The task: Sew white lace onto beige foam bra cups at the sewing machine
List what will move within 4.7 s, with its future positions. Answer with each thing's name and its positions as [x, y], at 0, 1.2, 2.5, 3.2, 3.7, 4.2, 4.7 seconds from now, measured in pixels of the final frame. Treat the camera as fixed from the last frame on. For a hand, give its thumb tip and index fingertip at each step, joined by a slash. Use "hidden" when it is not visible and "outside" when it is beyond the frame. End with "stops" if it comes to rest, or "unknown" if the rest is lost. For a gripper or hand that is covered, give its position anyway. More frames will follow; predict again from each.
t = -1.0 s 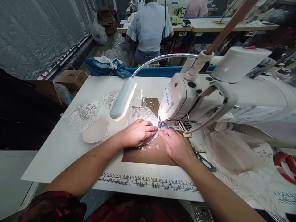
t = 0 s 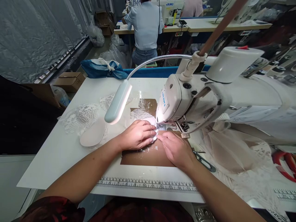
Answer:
beige foam bra cup with white lace: [144, 125] [145, 125] [143, 119] [134, 116] stops
beige foam bra cup with white lace: [93, 133] [93, 133] [93, 133] [93, 133] [80, 143] [147, 161] [151, 154]
left hand: [153, 140]/[158, 134] [153, 141]/[158, 134] [151, 128]/[153, 124] [128, 115]/[125, 111] [72, 149]/[72, 152] [147, 142]/[149, 143] [154, 145]/[155, 141]
right hand: [166, 141]/[156, 136] [167, 138]/[159, 132] [167, 139]/[156, 132] [163, 139]/[157, 134] [162, 139]/[157, 134] [163, 153]/[159, 154] [161, 146]/[157, 143]

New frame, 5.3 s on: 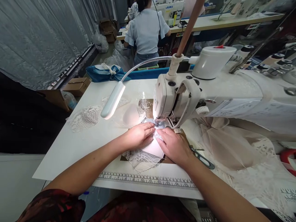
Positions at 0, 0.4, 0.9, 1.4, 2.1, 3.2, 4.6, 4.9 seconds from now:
beige foam bra cup with white lace: [149, 148] [147, 143] [144, 142] [144, 141] [142, 138] [144, 130] [144, 127] [143, 126]
right hand: [159, 137]/[157, 134] [161, 135]/[157, 130] [164, 134]/[158, 132] [164, 137]/[156, 134] [163, 135]/[155, 132] [163, 135]/[156, 131] [165, 136]/[157, 131] [165, 140]/[157, 136]

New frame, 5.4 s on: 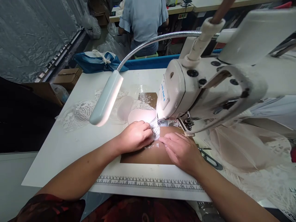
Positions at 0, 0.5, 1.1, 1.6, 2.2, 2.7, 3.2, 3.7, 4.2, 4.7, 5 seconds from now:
beige foam bra cup with white lace: [144, 122] [143, 122] [143, 121] [143, 122] [143, 122] [144, 120] [141, 118] [140, 118] [140, 128] [140, 127] [139, 125]
left hand: [154, 137]/[151, 135] [151, 134]/[149, 138] [153, 142]/[155, 139] [153, 142]/[154, 139] [156, 135]/[158, 128] [154, 135]/[158, 127] [152, 130]/[157, 125] [152, 134]/[152, 122] [155, 141]/[157, 134] [155, 140]/[158, 130] [156, 137]/[158, 132]
right hand: [169, 143]/[160, 140] [161, 145]/[156, 141] [161, 149]/[155, 144] [168, 145]/[158, 140] [166, 143]/[159, 143] [168, 141]/[159, 137] [171, 136]/[159, 127] [171, 136]/[161, 129] [169, 143]/[161, 140] [167, 146]/[160, 145] [167, 144]/[160, 141]

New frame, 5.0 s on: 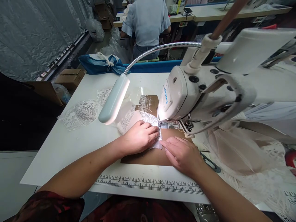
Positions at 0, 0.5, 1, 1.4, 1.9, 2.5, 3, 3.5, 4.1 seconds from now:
beige foam bra cup with white lace: [141, 126] [141, 123] [139, 118] [138, 119] [145, 159] [144, 157] [142, 166] [140, 172] [147, 172]
dark metal thread snips: [210, 163] [210, 163] [210, 163] [210, 163] [193, 152] [184, 155] [173, 157] [163, 156] [171, 175]
left hand: [156, 138]/[158, 134] [154, 133]/[157, 126] [151, 126]/[153, 119] [150, 128]/[150, 116] [146, 177]/[156, 168] [148, 146]/[151, 139] [151, 153]/[150, 152] [153, 161]/[149, 164] [146, 158]/[145, 162]
right hand: [168, 146]/[160, 143] [167, 142]/[160, 136] [166, 137]/[158, 129] [164, 136]/[158, 129] [199, 158]/[192, 150] [201, 152]/[191, 142] [165, 159]/[160, 144] [157, 157]/[153, 151] [165, 167]/[163, 172]

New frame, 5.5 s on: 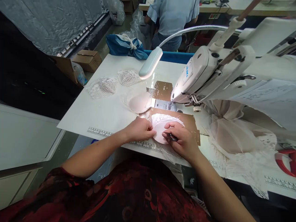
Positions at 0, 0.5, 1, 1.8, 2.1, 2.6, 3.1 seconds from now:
beige foam bra cup with white lace: [166, 129] [167, 129] [169, 130] [168, 130] [164, 130] [162, 136] [161, 140]
dark metal thread snips: [172, 136] [170, 133] [167, 135] [164, 137] [160, 139] [181, 126] [182, 124]
left hand: [156, 133]/[147, 137] [156, 134]/[146, 140] [155, 136]/[150, 143] [152, 137]/[151, 138] [165, 125]/[163, 122] [160, 119]/[154, 115] [172, 129]/[169, 129]
right hand: [166, 136]/[164, 138] [162, 132]/[161, 133] [159, 138]/[160, 135] [159, 138]/[160, 135] [160, 142]/[154, 139] [173, 125]/[173, 129] [184, 124]/[176, 122]

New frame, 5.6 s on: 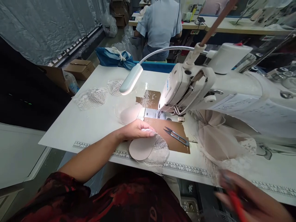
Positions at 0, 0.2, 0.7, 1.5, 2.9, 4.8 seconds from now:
scissors with red and yellow handles: [233, 196] [179, 157] [175, 150] [173, 149] [170, 144] [213, 161]
left hand: [154, 135]/[156, 135] [154, 133]/[156, 133] [154, 133]/[156, 133] [153, 134]/[156, 135] [154, 136]/[153, 139] [150, 132]/[154, 124]
right hand: [203, 183]/[204, 167] [176, 160]/[176, 146] [171, 152]/[171, 140] [172, 151]/[170, 140] [164, 146]/[165, 138] [196, 163]/[197, 144]

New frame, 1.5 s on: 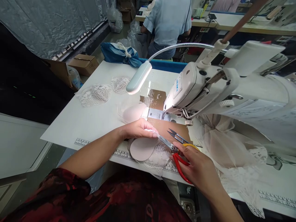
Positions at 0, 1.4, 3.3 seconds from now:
scissors with red and yellow handles: [178, 153] [175, 148] [221, 169]
left hand: [157, 137]/[160, 137] [159, 138]/[156, 141] [155, 134]/[158, 126]
right hand: [176, 154]/[174, 143] [168, 149]/[169, 140] [201, 169]/[203, 150]

